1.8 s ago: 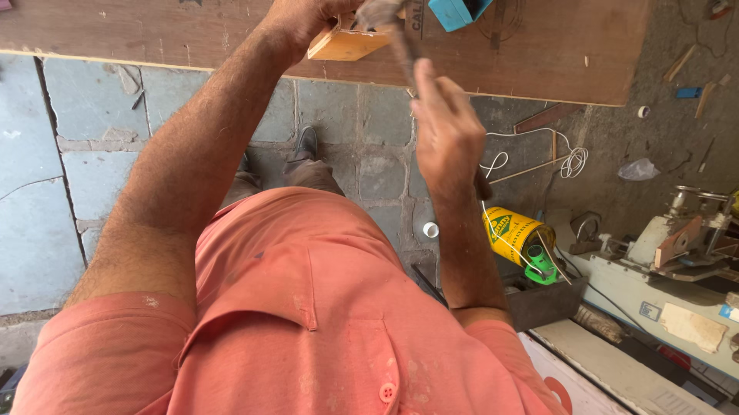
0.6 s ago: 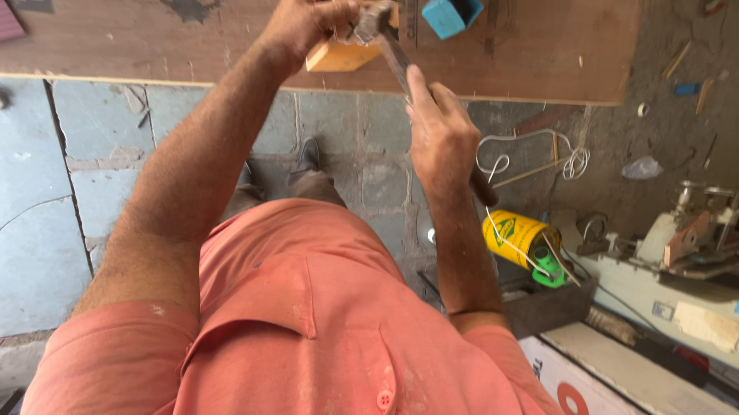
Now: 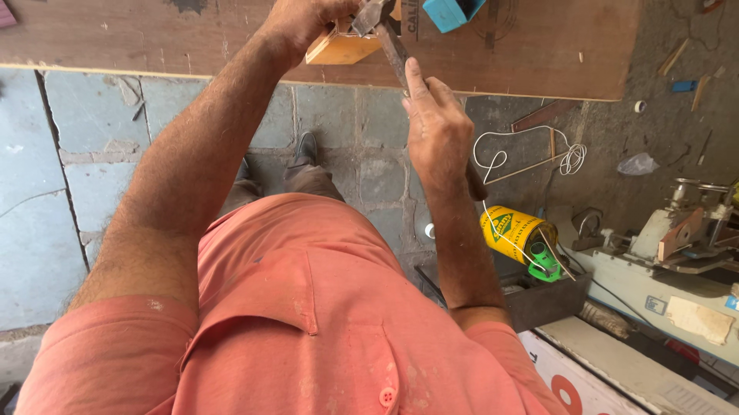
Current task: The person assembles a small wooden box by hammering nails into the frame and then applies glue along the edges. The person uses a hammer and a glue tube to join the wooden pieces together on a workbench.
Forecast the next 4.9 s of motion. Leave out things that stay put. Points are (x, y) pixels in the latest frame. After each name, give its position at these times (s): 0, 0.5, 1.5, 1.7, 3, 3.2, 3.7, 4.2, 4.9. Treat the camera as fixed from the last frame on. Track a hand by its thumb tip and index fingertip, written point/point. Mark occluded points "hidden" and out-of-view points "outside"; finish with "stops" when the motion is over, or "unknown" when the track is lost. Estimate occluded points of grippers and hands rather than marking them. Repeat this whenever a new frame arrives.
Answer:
hammer with wooden handle: (402, 69) (437, 70) (407, 76) stops
small plywood box frame: (346, 35) (356, 32) (347, 34) (350, 40) (331, 46) stops
left hand: (355, 6)/(353, 18) (351, 6)/(348, 12) (322, 71)/(326, 36) (327, 67)/(330, 33) (305, 59)/(329, 23) (277, 41)/(290, 23) (261, 57)/(266, 25) (259, 62)/(263, 37) (260, 83)/(271, 49)
right hand: (405, 105)/(413, 64) (433, 103)/(451, 66) (411, 81)/(412, 63) (391, 74)/(392, 52) (427, 26)/(416, 23) (423, 21)/(417, 26) (428, 20)/(424, 27) (428, 15)/(423, 20) (431, 28)/(429, 27)

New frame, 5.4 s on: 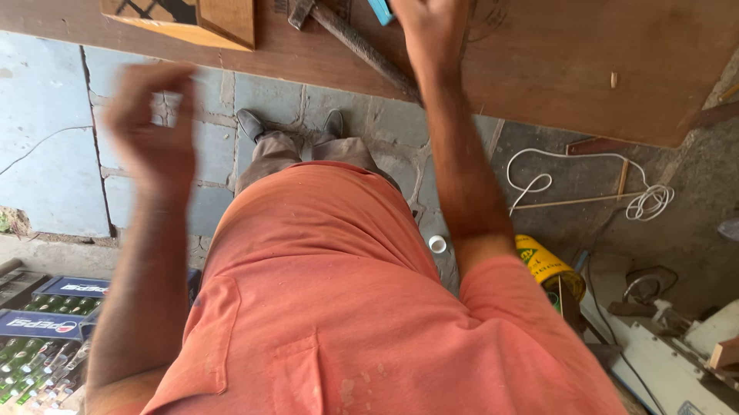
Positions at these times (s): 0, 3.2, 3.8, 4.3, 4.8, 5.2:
hammer with wooden handle: (354, 43) (308, 54) (304, 58) (313, 39) (292, 58) (294, 58)
small plywood box frame: (191, 18) hidden hidden (233, 21) (235, 27) (238, 28)
right hand: (388, 4)/(395, 13) (326, 92)/(313, 47) (324, 98)/(310, 50) (331, 82)/(326, 38) (317, 95)/(302, 47) (323, 94)/(310, 51)

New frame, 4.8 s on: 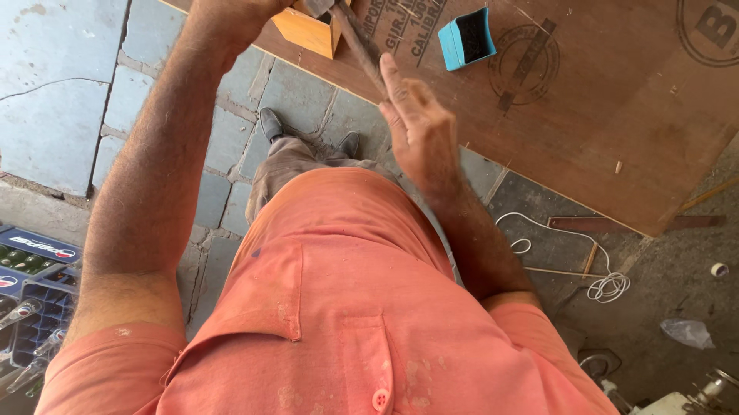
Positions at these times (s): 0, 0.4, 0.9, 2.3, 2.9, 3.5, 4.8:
hammer with wooden handle: (373, 69) (372, 69) (403, 84) (372, 57) (381, 55) (403, 80) (408, 89)
small plywood box frame: (309, 25) (313, 27) (308, 16) (304, 19) (296, 14) (278, 6) (279, 0)
right hand: (384, 107)/(391, 62) (387, 107)/(394, 68) (396, 108)/(410, 71) (383, 92)/(382, 50) (397, 92)/(396, 43) (407, 81)/(417, 59) (470, 17)/(472, 14)

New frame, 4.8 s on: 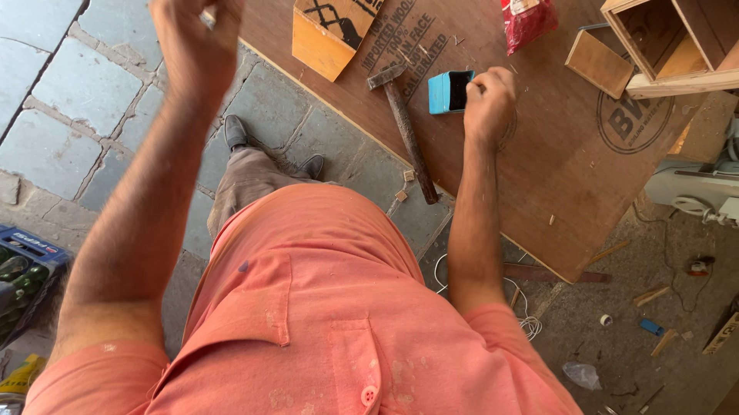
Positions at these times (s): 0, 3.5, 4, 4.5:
hammer with wooden handle: (405, 129) (403, 85) (388, 72) (397, 81)
small plywood box frame: (335, 31) hidden (326, 43) (331, 41)
right hand: (470, 86)/(472, 84) (408, 109)/(417, 70) (403, 114)/(404, 72) (401, 113)/(404, 72)

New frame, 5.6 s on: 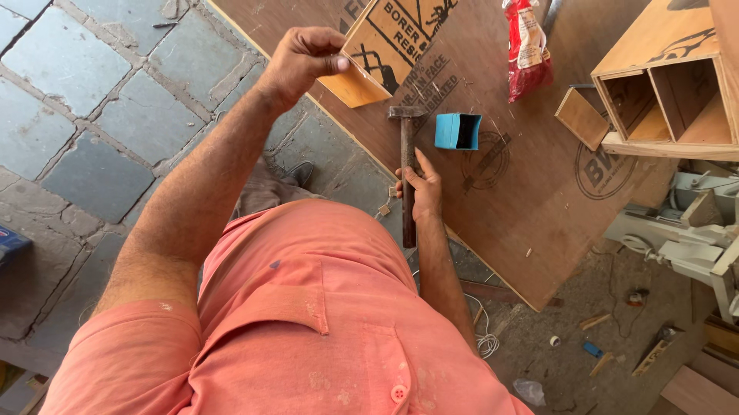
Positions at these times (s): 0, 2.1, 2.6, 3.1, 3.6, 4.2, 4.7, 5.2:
hammer with wooden handle: (408, 171) (436, 161) stops
small plywood box frame: (387, 40) (510, 72) (467, 116) (458, 112) (471, 95) (425, 62) (414, 60) (409, 58)
left hand: (350, 63)/(357, 50) (484, 81)/(544, 52) (472, 90)/(496, 80) (472, 85)/(490, 81) (443, 59)/(472, 30) (397, 68)/(404, 52) (396, 61)/(405, 51) (388, 58)/(408, 47)
right hand: (406, 168)/(415, 148) (450, 88)/(456, 69) (445, 171)/(470, 158) (425, 155)/(432, 150) (448, 165)/(471, 152) (427, 96)/(449, 77) (421, 92)/(438, 73) (415, 96)/(429, 78)

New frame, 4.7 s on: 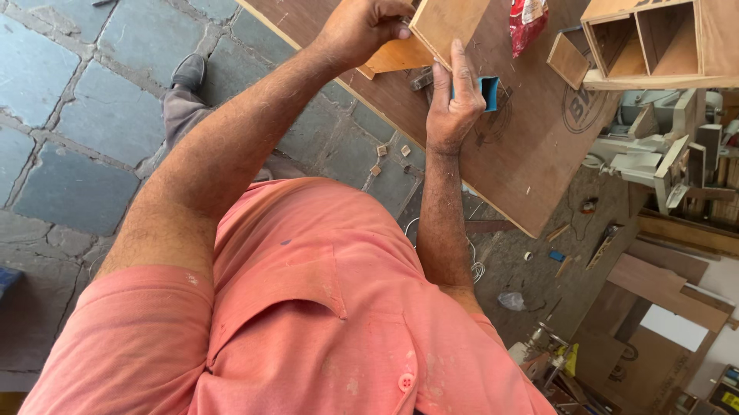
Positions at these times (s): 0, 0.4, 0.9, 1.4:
small plywood box frame: (430, 30) (424, 29) (431, 33) (417, 49)
right hand: (440, 65)/(459, 43) (433, 69)/(448, 49) (438, 71)/(461, 49) (413, 78)/(432, 56)

